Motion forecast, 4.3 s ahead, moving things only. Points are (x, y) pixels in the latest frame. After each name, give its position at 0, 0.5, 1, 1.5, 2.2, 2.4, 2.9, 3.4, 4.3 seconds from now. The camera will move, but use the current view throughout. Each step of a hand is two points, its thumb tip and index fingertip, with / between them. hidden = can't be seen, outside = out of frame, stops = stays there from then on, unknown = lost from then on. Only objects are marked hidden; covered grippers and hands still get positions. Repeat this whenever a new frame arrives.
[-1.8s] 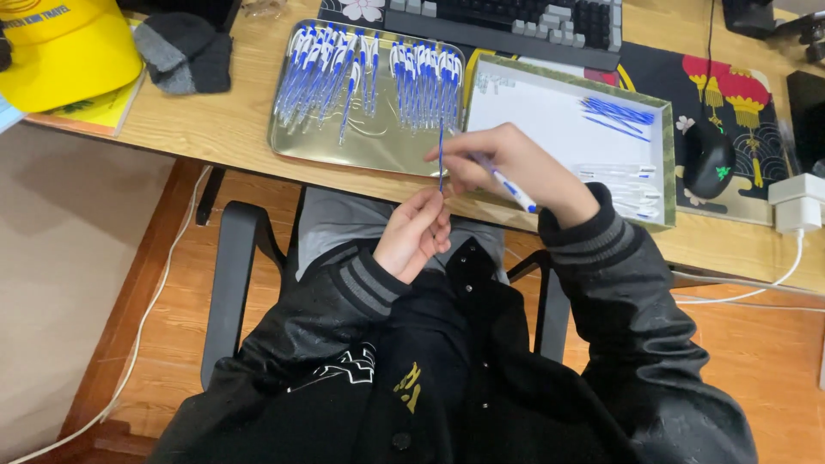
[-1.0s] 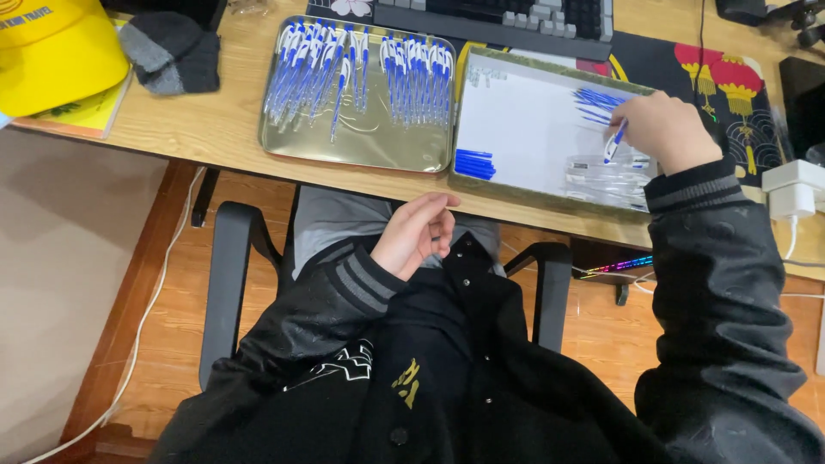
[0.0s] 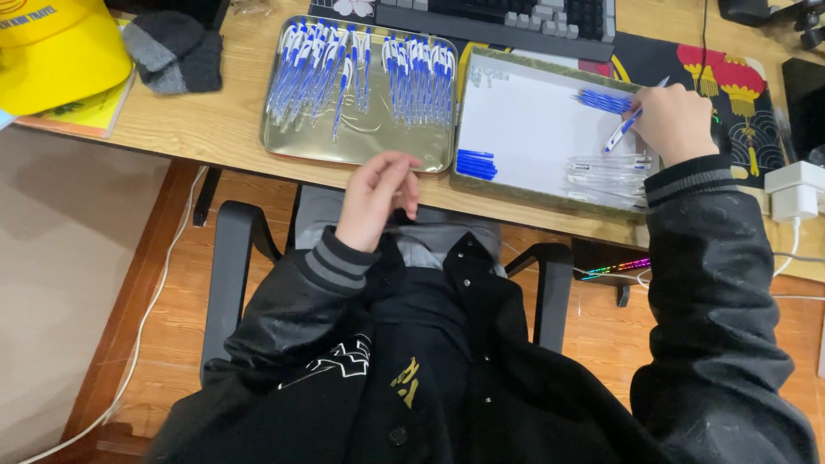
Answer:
blue and white pen: (634, 117) (634, 115) (633, 117) (630, 118) (631, 127) (612, 144) (606, 155) (602, 163) (594, 173)
bunch of blue and white pens: (419, 77) (417, 77) (417, 79) (420, 77) (409, 79) (403, 76) stops
left hand: (405, 164)/(422, 165) (437, 138)/(439, 134) (413, 130)/(411, 126) (402, 129)/(404, 121) (379, 116)/(373, 104) (447, 143)/(445, 116) (435, 132)/(414, 93) (400, 109)/(368, 66) (377, 100)/(340, 73)
right hand: (632, 112)/(634, 109) (629, 108)/(639, 109) (627, 110)/(635, 107) (624, 110)/(620, 115) (604, 107)/(595, 108) (583, 119)/(576, 116) (573, 132)/(568, 130) (566, 140)/(562, 135) (558, 151)/(552, 145)

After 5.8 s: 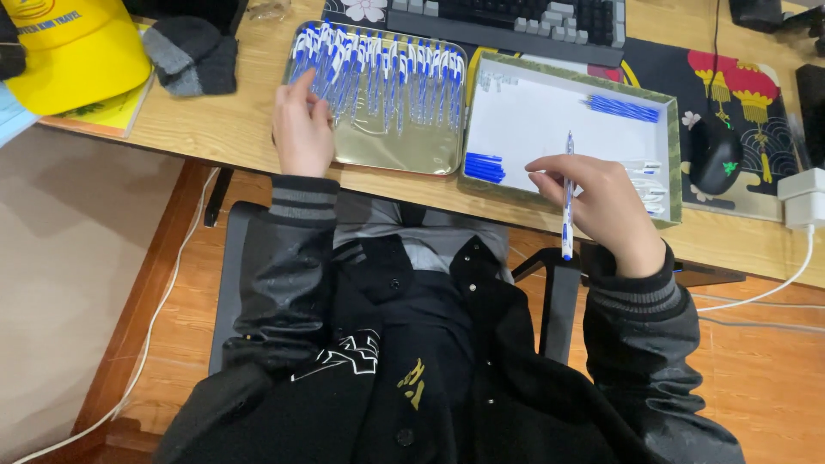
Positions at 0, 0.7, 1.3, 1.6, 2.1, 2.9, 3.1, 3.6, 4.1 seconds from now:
blue and white pen: (569, 196) (543, 240) (562, 259) (525, 256) (509, 254) (488, 257) (499, 260) (509, 251) (546, 243)
blue and white pen: (303, 80) (480, 236) (455, 219) (450, 214) (438, 194) (430, 194) (438, 197) (451, 220) (465, 225)
blue pen plunger: hidden hidden hidden hidden hidden hidden hidden (476, 216) (508, 219)
left hand: (320, 102)/(310, 67) (483, 242)/(488, 224) (463, 228)/(457, 198) (456, 213)/(451, 181) (432, 192)/(436, 171) (435, 195)/(431, 175) (441, 197)/(435, 179) (473, 224)/(470, 204) (473, 228)/(479, 212)
right hand: (536, 179)/(530, 172) (499, 208)/(496, 202) (558, 228)/(505, 195) (489, 214)/(490, 197) (460, 210)/(461, 199) (448, 214)/(449, 206) (460, 216)/(455, 205) (474, 214)/(471, 205) (535, 213)/(517, 207)

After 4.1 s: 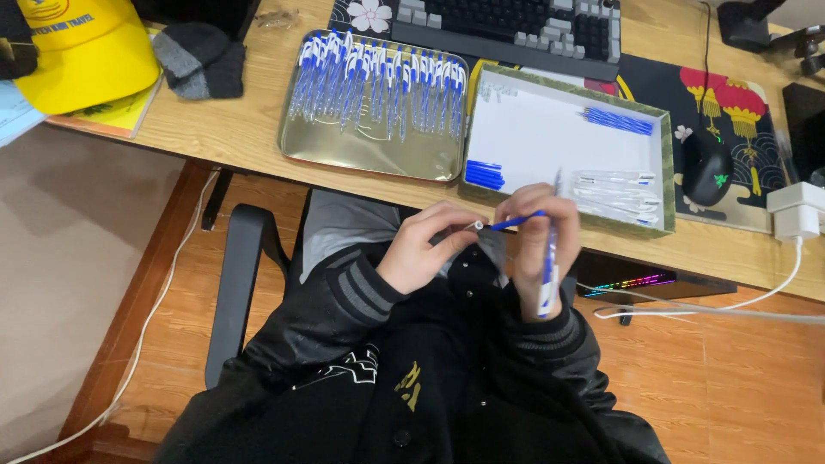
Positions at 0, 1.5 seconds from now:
blue and white pen: (550, 245) (501, 202)
blue and white pen: (469, 228) (456, 249)
blue pen plunger: (513, 222) (484, 175)
right hand: (540, 215)/(521, 210) (474, 185)/(473, 169)

